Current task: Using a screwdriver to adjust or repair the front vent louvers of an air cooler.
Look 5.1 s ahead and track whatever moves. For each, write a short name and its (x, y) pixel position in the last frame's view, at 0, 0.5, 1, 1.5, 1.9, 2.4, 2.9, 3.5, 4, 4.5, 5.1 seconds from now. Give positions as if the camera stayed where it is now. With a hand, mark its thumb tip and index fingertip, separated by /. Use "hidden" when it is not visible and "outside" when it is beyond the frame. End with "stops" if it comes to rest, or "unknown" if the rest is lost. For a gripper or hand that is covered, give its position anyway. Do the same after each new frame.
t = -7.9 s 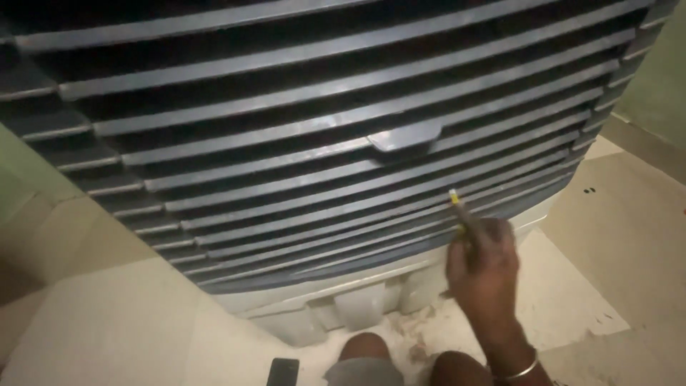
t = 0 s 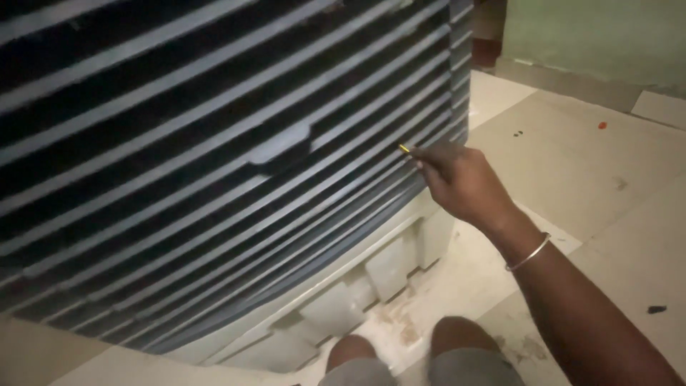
yellow screwdriver: (419, 160) (474, 184) (475, 158) (464, 159) (470, 153) (475, 153) (461, 161) (459, 162) (481, 142) (480, 144) (466, 158)
right hand: (429, 164)/(422, 151) (477, 208)/(460, 172) (477, 168)/(468, 147) (460, 171)/(461, 147) (456, 175)/(453, 152) (458, 179)/(455, 157) (451, 180)/(448, 159) (449, 171)/(447, 147) (478, 158)/(469, 137) (473, 145)/(471, 137) (470, 147)/(469, 147)

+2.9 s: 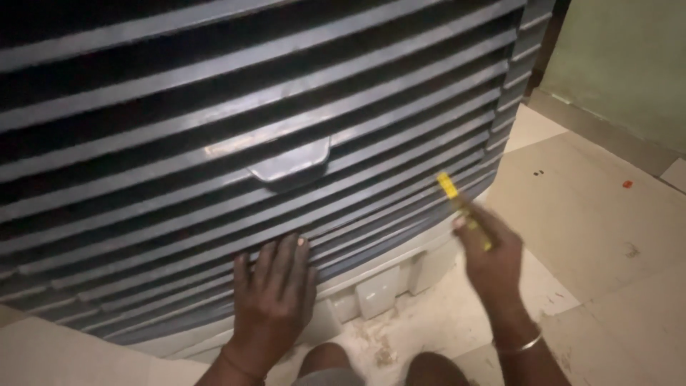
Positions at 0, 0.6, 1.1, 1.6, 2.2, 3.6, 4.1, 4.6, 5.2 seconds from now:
yellow screwdriver: (465, 210) (462, 213) (489, 199) (488, 201) (470, 212) (473, 211) (459, 226) (428, 241) (334, 296)
left hand: (311, 275)/(302, 245) (300, 262)/(294, 241) (294, 263)/(289, 246) (288, 264)/(288, 247) (289, 269)/(288, 250) unknown
right hand: (450, 228)/(452, 205) (449, 220)/(453, 194) (482, 217)/(478, 190) (479, 201)/(479, 190) (476, 202)/(475, 201) (457, 217)/(459, 206) (453, 234)/(459, 217) (421, 251)/(425, 239) (326, 306)/(324, 299)

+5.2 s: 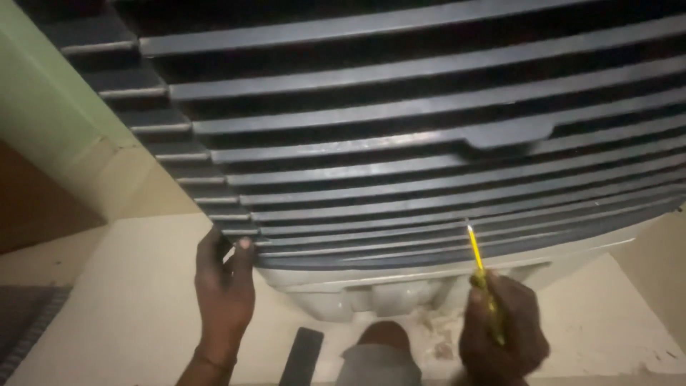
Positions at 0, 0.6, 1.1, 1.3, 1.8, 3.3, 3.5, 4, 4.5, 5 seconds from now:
yellow screwdriver: (483, 283) (482, 264) (459, 260) (491, 260) (439, 266) (408, 268) (468, 257) (414, 264) (467, 253) (456, 268)
left hand: (244, 241)/(229, 225) (237, 241)/(219, 224) (235, 242)/(217, 227) (237, 242)/(219, 230) (234, 244)/(220, 234) (239, 243)/(228, 233) (238, 243)/(228, 234) (237, 243)/(228, 233) (237, 241)/(226, 232) (284, 265)/(279, 251)
right hand: (471, 290)/(472, 283) (466, 274)/(471, 265) (460, 270)/(466, 262) (464, 270)/(467, 266) (441, 277)/(443, 269) (419, 275)/(427, 265) (445, 270)/(449, 255) (404, 276)/(407, 254) (439, 265)/(449, 250) (455, 274)/(459, 258)

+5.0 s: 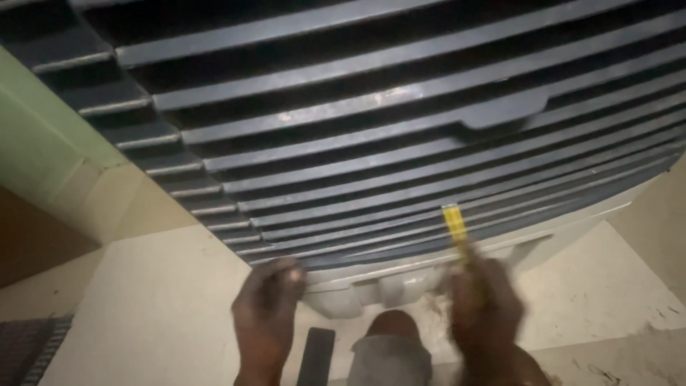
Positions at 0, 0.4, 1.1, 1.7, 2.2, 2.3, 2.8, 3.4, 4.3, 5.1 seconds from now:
yellow screwdriver: (467, 257) (432, 265) (428, 275) (386, 267) (376, 265) (315, 279) (316, 274) (290, 303) (293, 280) (306, 287)
left hand: (294, 275)/(286, 261) (309, 245)/(328, 242) (317, 238)/(334, 253) (219, 264)/(228, 249) (215, 228)/(221, 210) (215, 226)/(220, 207) (217, 221)/(211, 187) (210, 224)/(224, 202) (173, 232)/(174, 215) (165, 219)/(196, 214)
right hand: (467, 263)/(469, 246) (438, 277)/(443, 256) (419, 290)/(421, 275) (368, 293)/(370, 266) (368, 289)/(369, 267) (329, 299)/(330, 271) (322, 306)/(319, 274) (289, 333)/(287, 298) (297, 318)/(292, 290) (295, 306)/(293, 281)

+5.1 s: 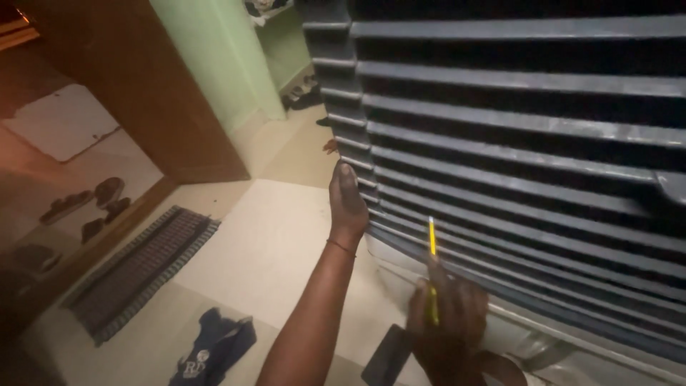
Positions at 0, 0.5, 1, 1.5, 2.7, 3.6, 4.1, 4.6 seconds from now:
yellow screwdriver: (434, 270) (457, 317) (605, 300) outside outside outside outside outside
left hand: (345, 164)/(362, 170) (340, 174)/(360, 169) (338, 178)/(353, 179) (368, 165)/(353, 166) (413, 236)/(396, 227) outside outside outside
right hand: (416, 281)/(426, 258) (448, 301)/(459, 280) (603, 318)/(624, 304) outside outside outside unknown

